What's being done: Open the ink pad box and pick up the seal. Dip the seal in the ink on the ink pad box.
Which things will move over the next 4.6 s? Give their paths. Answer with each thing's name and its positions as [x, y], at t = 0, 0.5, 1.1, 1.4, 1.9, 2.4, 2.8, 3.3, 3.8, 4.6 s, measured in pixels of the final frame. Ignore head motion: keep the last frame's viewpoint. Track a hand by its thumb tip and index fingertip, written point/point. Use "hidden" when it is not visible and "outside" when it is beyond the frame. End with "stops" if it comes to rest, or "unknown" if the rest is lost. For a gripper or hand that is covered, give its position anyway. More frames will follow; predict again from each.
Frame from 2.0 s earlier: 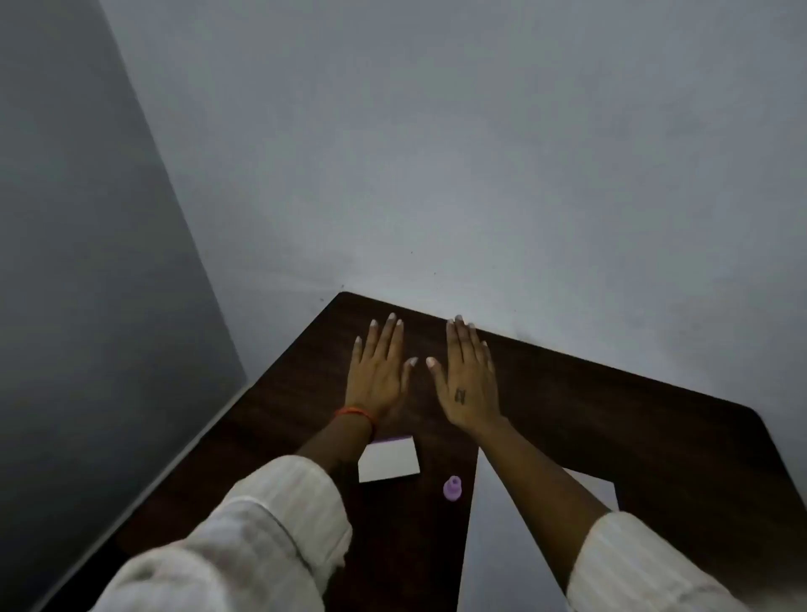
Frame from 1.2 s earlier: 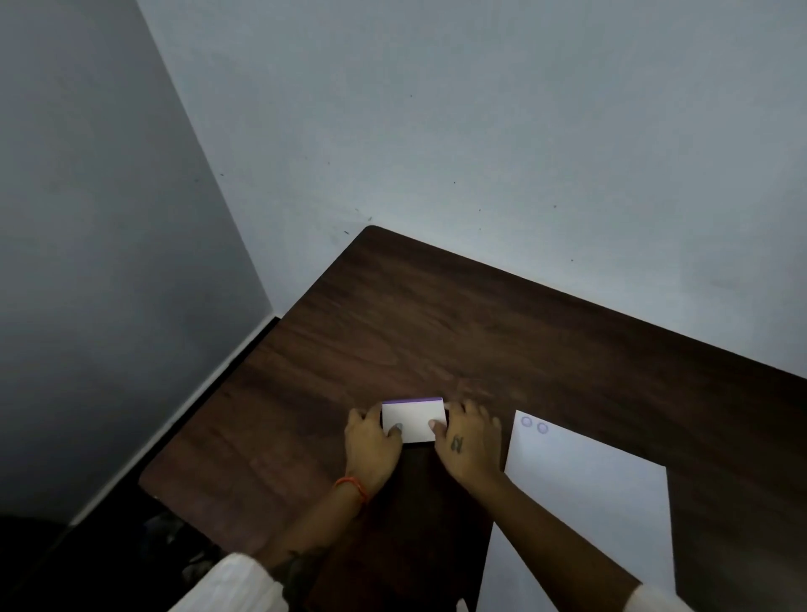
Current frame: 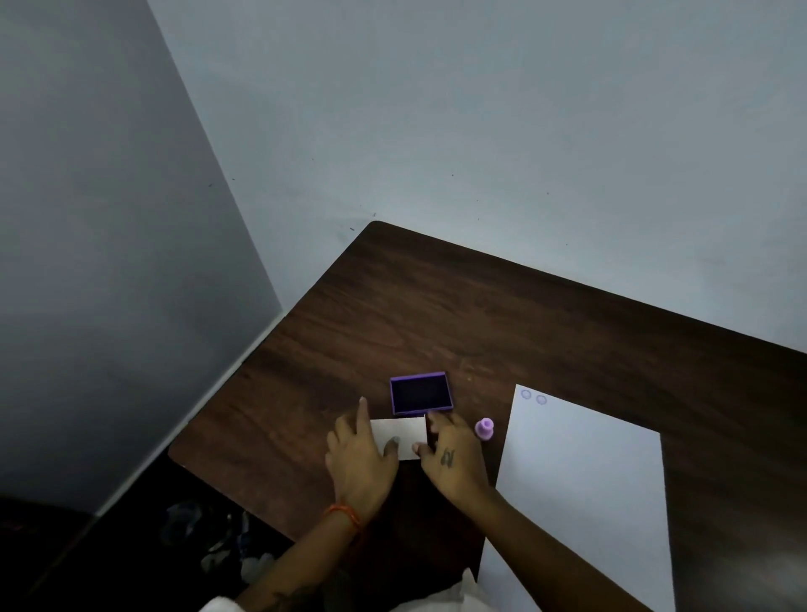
small purple seal stamp: [485, 427] [486, 426] [492, 417] [494, 421] [498, 419] [519, 406] [519, 399] [481, 381] [415, 397] [408, 384]
left hand: [396, 434]/[358, 394] [483, 433]/[479, 401] [488, 424]/[486, 409] [491, 430]/[489, 413] [493, 428]/[493, 412] [481, 439]/[484, 431] [469, 438]/[470, 414] [411, 407]/[395, 365] stops
right hand: [415, 440]/[425, 406] [477, 416]/[489, 404] [486, 414]/[489, 412] [488, 415]/[488, 412] [491, 414]/[489, 412] [521, 415]/[513, 405] [524, 411]/[516, 393] [482, 391]/[478, 372] [419, 392]/[408, 382] [414, 379]/[409, 376]

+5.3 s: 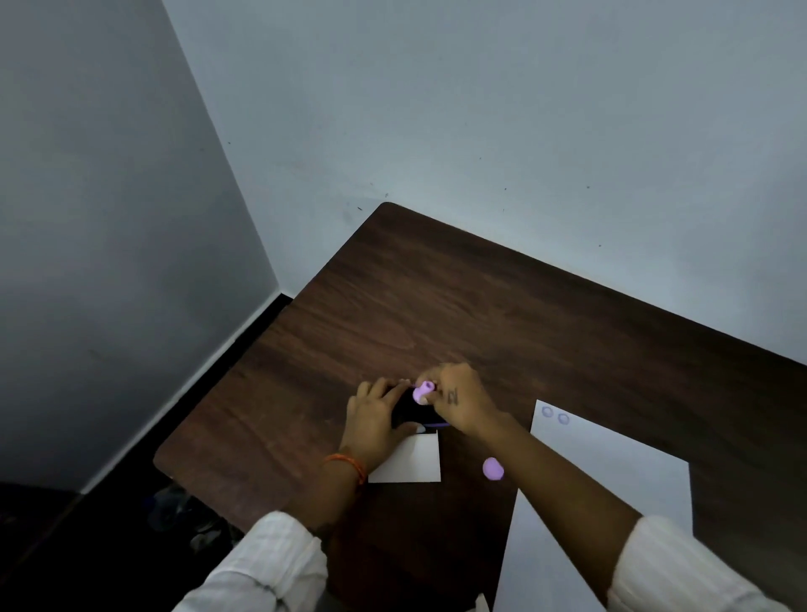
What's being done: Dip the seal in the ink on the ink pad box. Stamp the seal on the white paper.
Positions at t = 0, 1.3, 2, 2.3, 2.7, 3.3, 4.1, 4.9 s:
small purple seal stamp: [425, 391] [430, 395] [440, 408] [438, 406] [436, 403] [531, 396] [633, 436] [585, 419]
left hand: [421, 418]/[407, 373] [422, 413]/[407, 366] [422, 413]/[408, 366] [422, 412]/[407, 365] [421, 412]/[406, 365] [421, 410]/[394, 359] [557, 458]/[556, 394] [551, 462]/[549, 394]
right hand: [432, 385]/[438, 397] [435, 398]/[431, 381] [442, 403]/[432, 394] [438, 400]/[432, 396] [437, 400]/[433, 395] [532, 405]/[523, 393] [625, 431]/[632, 428] [579, 419]/[586, 409]

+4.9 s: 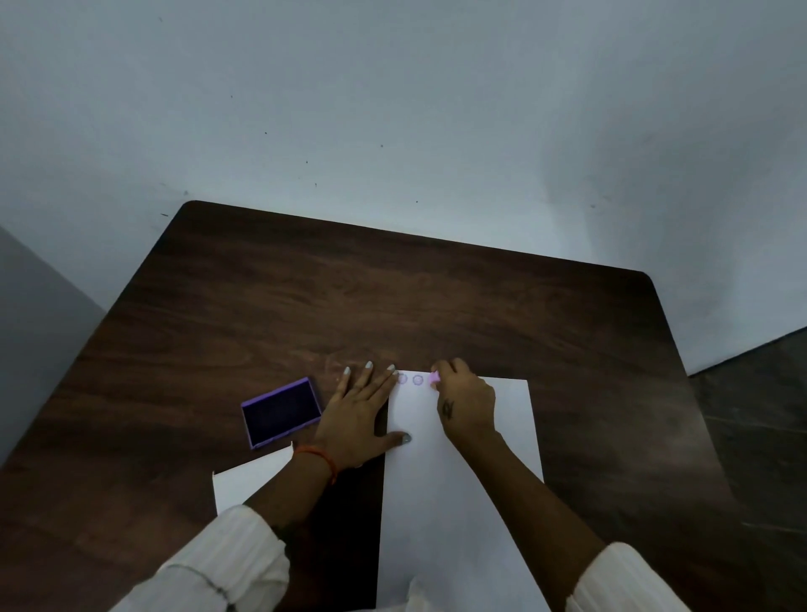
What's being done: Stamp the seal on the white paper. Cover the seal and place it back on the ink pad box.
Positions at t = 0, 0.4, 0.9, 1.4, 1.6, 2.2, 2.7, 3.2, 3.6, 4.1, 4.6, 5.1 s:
small purple seal stamp: [435, 377] [432, 379] [433, 380] [446, 370] [476, 364] [459, 443] [413, 450] [382, 462] [380, 462] [377, 468] [375, 452] [367, 420]
round purple seal cap: hidden hidden hidden hidden hidden [354, 459] [368, 465] [365, 467] [364, 472] [363, 473] [359, 457] [364, 426]
left hand: [410, 431]/[398, 365] [410, 431]/[398, 365] [411, 433]/[399, 366] [411, 423]/[394, 362] [392, 430]/[373, 365] [361, 461]/[355, 443] [381, 457]/[376, 443] [374, 467]/[369, 437] [377, 468]/[369, 452] [377, 473]/[369, 465] [365, 463]/[360, 448] [341, 463]/[325, 425]
right hand: [428, 380]/[435, 367] [426, 384]/[434, 362] [427, 382]/[432, 362] [442, 365]/[440, 368] [473, 367]/[468, 363] [460, 445]/[446, 439] [410, 444]/[410, 435] [371, 456]/[373, 447] [373, 457]/[378, 434] [376, 452]/[381, 443] [355, 455]/[362, 441] [362, 410]/[365, 420]

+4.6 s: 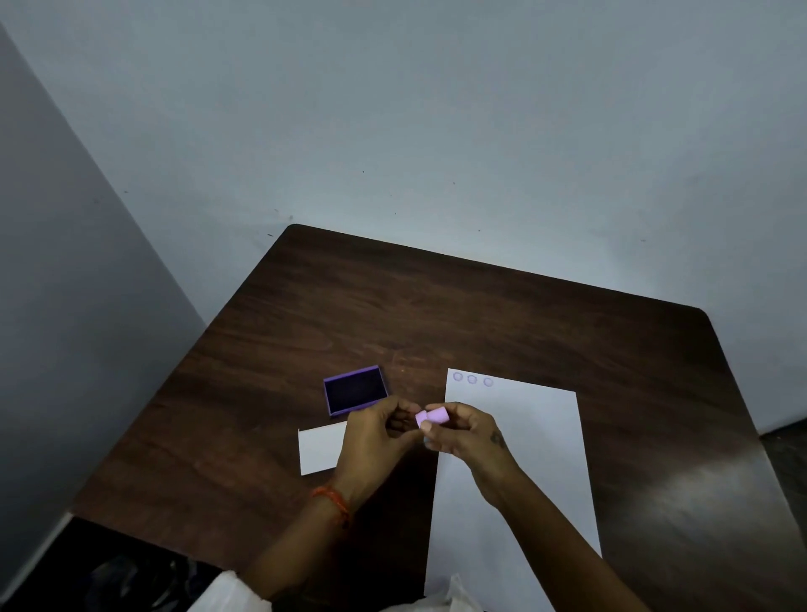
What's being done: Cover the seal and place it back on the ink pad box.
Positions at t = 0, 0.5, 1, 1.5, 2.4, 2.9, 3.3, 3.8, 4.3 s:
white ink pad lid: [324, 448] [324, 448] [324, 448] [336, 444] [358, 396] [357, 401] [356, 401] [356, 395] [353, 394]
small purple seal stamp: [436, 416] [426, 402] stops
left hand: [428, 424]/[423, 412] [404, 430]/[392, 399] [377, 419]/[362, 385] [327, 448]/[292, 428] [344, 406]/[323, 385] [340, 408]/[323, 386] [335, 407]/[323, 389] [333, 398]/[323, 391] [331, 391]/[316, 392]
right hand: [419, 418]/[424, 412] [423, 393]/[423, 405] [395, 396]/[416, 375] [345, 445]/[362, 410] [370, 395]/[387, 364] [370, 399]/[386, 376] [370, 397]/[385, 377] [370, 391]/[386, 367] [369, 390]/[383, 377]

